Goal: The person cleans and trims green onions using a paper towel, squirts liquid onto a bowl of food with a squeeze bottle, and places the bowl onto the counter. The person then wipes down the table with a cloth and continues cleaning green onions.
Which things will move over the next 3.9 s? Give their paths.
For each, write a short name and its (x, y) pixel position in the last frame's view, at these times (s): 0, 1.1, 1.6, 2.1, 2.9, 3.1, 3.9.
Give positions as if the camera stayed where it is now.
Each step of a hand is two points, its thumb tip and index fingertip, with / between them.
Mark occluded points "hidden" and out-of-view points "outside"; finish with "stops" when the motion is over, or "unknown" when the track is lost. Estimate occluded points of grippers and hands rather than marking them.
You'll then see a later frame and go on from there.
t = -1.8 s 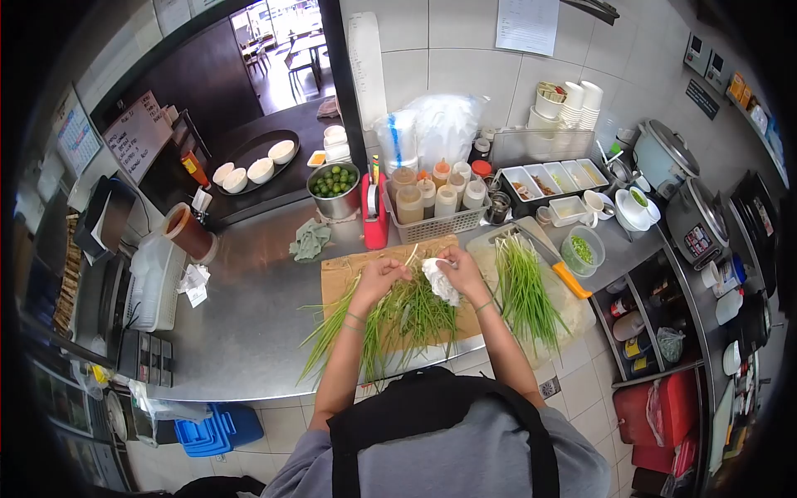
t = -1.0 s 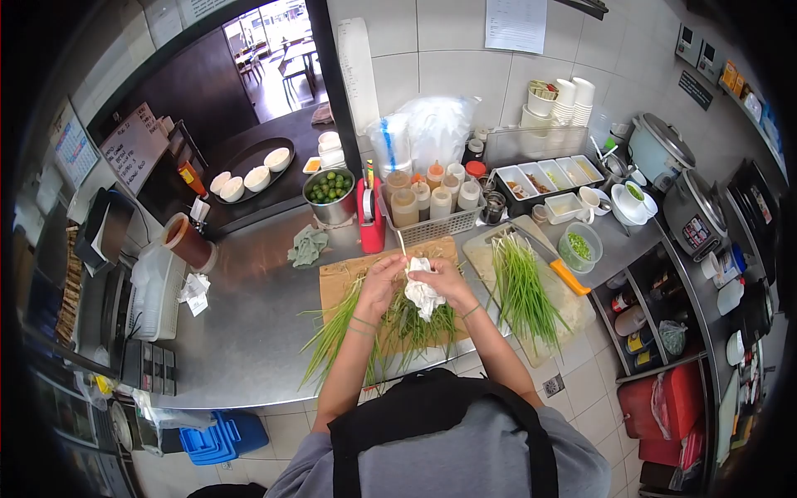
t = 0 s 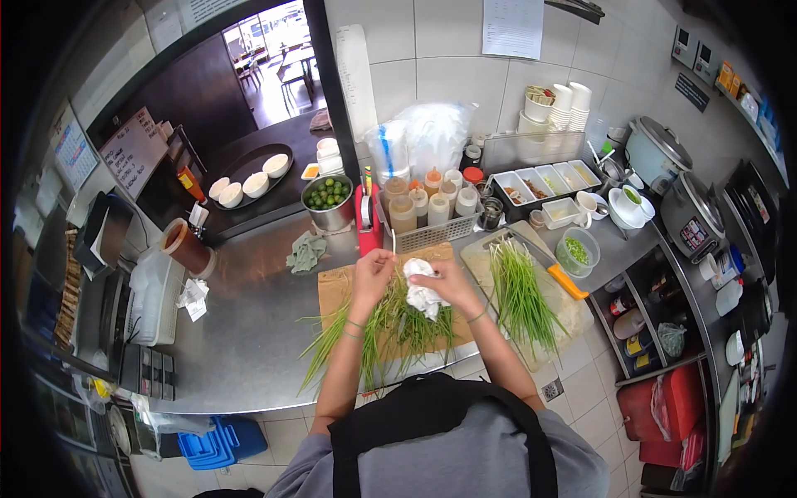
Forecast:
crumpled white paper towel: (422, 289) (414, 283) (433, 299) (432, 306) (449, 280) (440, 281) (447, 282)
green onion stalk: (396, 258) (396, 255) (348, 241) (483, 248) hidden hidden hidden
left hand: (395, 258)/(395, 257) (389, 253)/(392, 251) (333, 233)/(337, 231) (485, 245)/(486, 240) (449, 277)/(444, 266) (427, 289)/(423, 284) (337, 309)/(335, 309)
right hand: (414, 281)/(417, 279) (399, 275)/(400, 270) (426, 286)/(426, 286) (436, 285)/(431, 283) (455, 269)/(451, 269) (445, 266)/(444, 264) (451, 267)/(448, 263)

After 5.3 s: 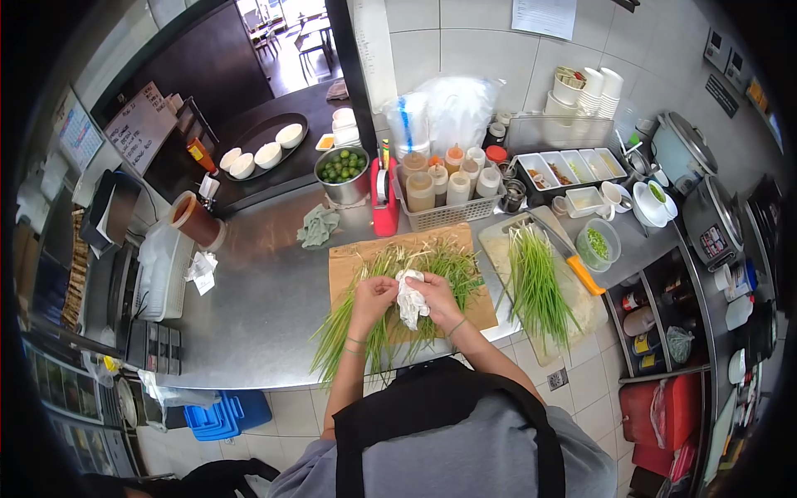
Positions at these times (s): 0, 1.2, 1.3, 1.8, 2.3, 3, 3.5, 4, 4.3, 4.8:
crumpled white paper towel: (411, 299) (450, 276) (458, 270) (435, 291) (455, 259) (442, 280) (444, 274) (439, 289) (440, 281) (436, 282)
green onion stalk: (397, 289) (413, 285) (413, 285) (420, 289) (415, 291) (420, 293) (406, 283) (415, 259) (429, 260) (433, 266)
left hand: (397, 287)/(398, 287) (406, 292)/(408, 292) (406, 292)/(408, 292) (416, 288)/(418, 287) (407, 298)/(409, 297) (414, 299)/(415, 297) (402, 288)/(408, 277) (425, 261)/(427, 258) (429, 268)/(434, 270) (430, 272)/(433, 272)
right hand: (409, 279)/(405, 278) (453, 256)/(449, 254) (464, 251)/(459, 249) (432, 272)/(430, 272) (458, 241)/(455, 240) (440, 257)/(436, 260) (439, 266)/(436, 251) (437, 269)/(439, 266) (449, 261)/(445, 257) (439, 270)/(433, 264)

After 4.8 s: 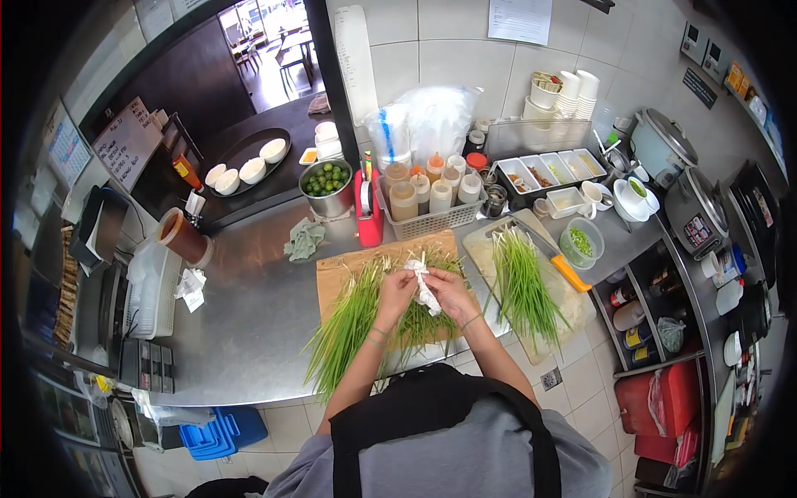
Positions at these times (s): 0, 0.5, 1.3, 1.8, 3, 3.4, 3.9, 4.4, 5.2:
crumpled white paper towel: (423, 288) (436, 275) (418, 299) (432, 308) (400, 280) (410, 298) (411, 274) (415, 289) (441, 290)
green onion stalk: (420, 273) (421, 286) (397, 261) (358, 243) (379, 241) (351, 233) (371, 243) (366, 241) (494, 255)
left hand: (417, 279)/(420, 279) (418, 292)/(416, 293) (386, 247)/(390, 246) (328, 224)/(332, 224) (374, 234)/(371, 232) (336, 222)/(337, 223) (361, 229)/(361, 228) (347, 224)/(351, 224) (494, 241)/(494, 243)
right hand: (425, 276)/(420, 271) (437, 260)/(435, 262) (409, 287)/(414, 287) (423, 300)/(434, 298) (394, 262)/(399, 258) (409, 285)/(412, 282) (406, 263)/(409, 256) (406, 276)/(412, 272) (449, 256)/(449, 252)

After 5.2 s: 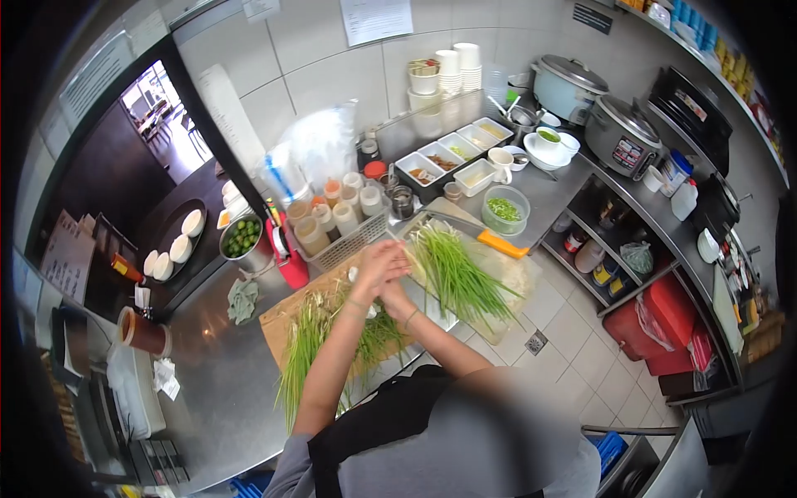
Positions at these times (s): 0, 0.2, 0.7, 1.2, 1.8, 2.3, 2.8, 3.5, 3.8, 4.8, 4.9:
crumpled white paper towel: (371, 308) (364, 284) (369, 286) (355, 271) (350, 262) (357, 274) (374, 275) (374, 271) (373, 276) (370, 287) (371, 286)
green onion stalk: (405, 259) (436, 249) hidden hidden hidden hidden hidden hidden hidden hidden hidden
left hand: (398, 245)/(401, 247) (438, 231)/(439, 232) (358, 272)/(356, 258) (341, 294)/(336, 284) (344, 265)/(342, 253) (342, 280)/(331, 268) (364, 305)/(364, 297) (276, 350)/(274, 351) (291, 354)/(286, 356) (283, 328)/(282, 326) (277, 327)/(278, 326)
right hand: (367, 273)/(366, 269) (369, 279)/(371, 278) (381, 266)/(374, 266) (359, 258)/(359, 257) (355, 262)/(356, 255) (368, 265)/(369, 262) (372, 268)/(368, 259) (374, 264)/(371, 254) (372, 269)/(369, 259) (367, 280)/(365, 268) (368, 280)/(367, 268)

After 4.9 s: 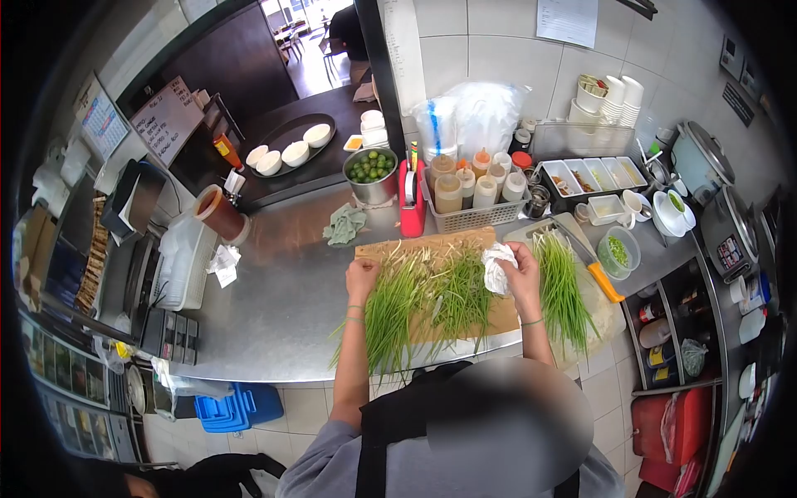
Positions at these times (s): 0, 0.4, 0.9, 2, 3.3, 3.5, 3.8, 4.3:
crumpled white paper towel: (498, 266) (480, 270) (495, 265) (471, 263) (435, 309) (435, 303) (443, 290) (468, 250)
green onion stalk: hidden hidden hidden hidden (417, 305) (417, 292) (406, 265) (378, 250)
left hand: (375, 265)/(375, 264) (395, 241)/(398, 241) (465, 250)/(463, 245) (360, 276)/(357, 275) (420, 313)/(421, 310) (416, 299)/(414, 293) (413, 271)/(414, 270) (384, 255)/(388, 252)
right hand: (498, 261)/(502, 249) (480, 265)/(482, 255) (501, 260)/(501, 250) (466, 256)/(464, 241) (428, 288)/(423, 289) (424, 291)/(423, 290) (431, 273)/(427, 268) (460, 234)/(460, 217)

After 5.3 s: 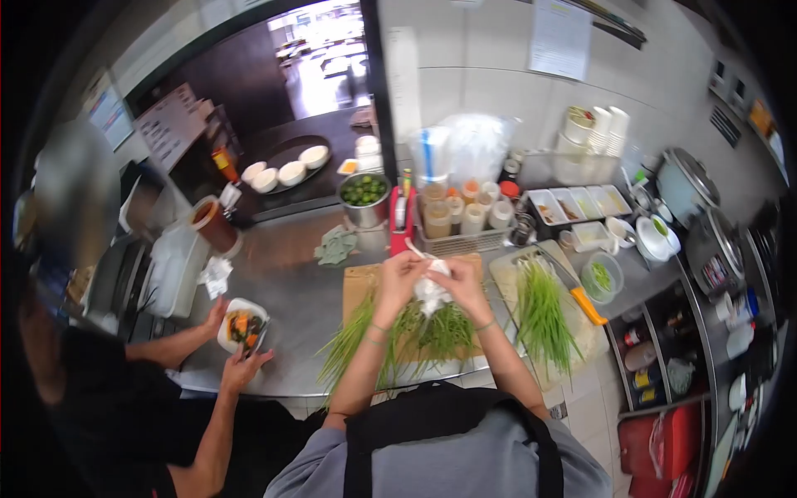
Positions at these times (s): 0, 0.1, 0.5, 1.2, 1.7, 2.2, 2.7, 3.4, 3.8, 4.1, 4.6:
crumpled white paper towel: (432, 288) (437, 287) (448, 317) (457, 292) (470, 281) (472, 279) (454, 317) (578, 373) (566, 376) (503, 330) (452, 301)
green onion stalk: (421, 258) (423, 259) (416, 266) (445, 267) (445, 296) (443, 288) (432, 268) (521, 290) (535, 293) hidden hidden
left hand: (427, 262)/(427, 262) (432, 266)/(431, 267) (401, 248)/(404, 251) (442, 280)/(443, 278) (442, 300)/(439, 304) (443, 291)/(442, 293) (414, 239)/(421, 238) (495, 242)/(503, 245) (542, 269)/(527, 259) (484, 283)/(484, 271) (267, 337)/(279, 338)
right hand: (431, 274)/(429, 268) (434, 272)/(434, 272) (442, 307)/(446, 306) (464, 270)/(454, 271) (477, 255)/(472, 254) (475, 258)/(471, 257) (447, 301)/(442, 298) (589, 362)/(589, 361) (570, 366)/(571, 362) (506, 324)/(508, 307) (454, 301)/(458, 301)

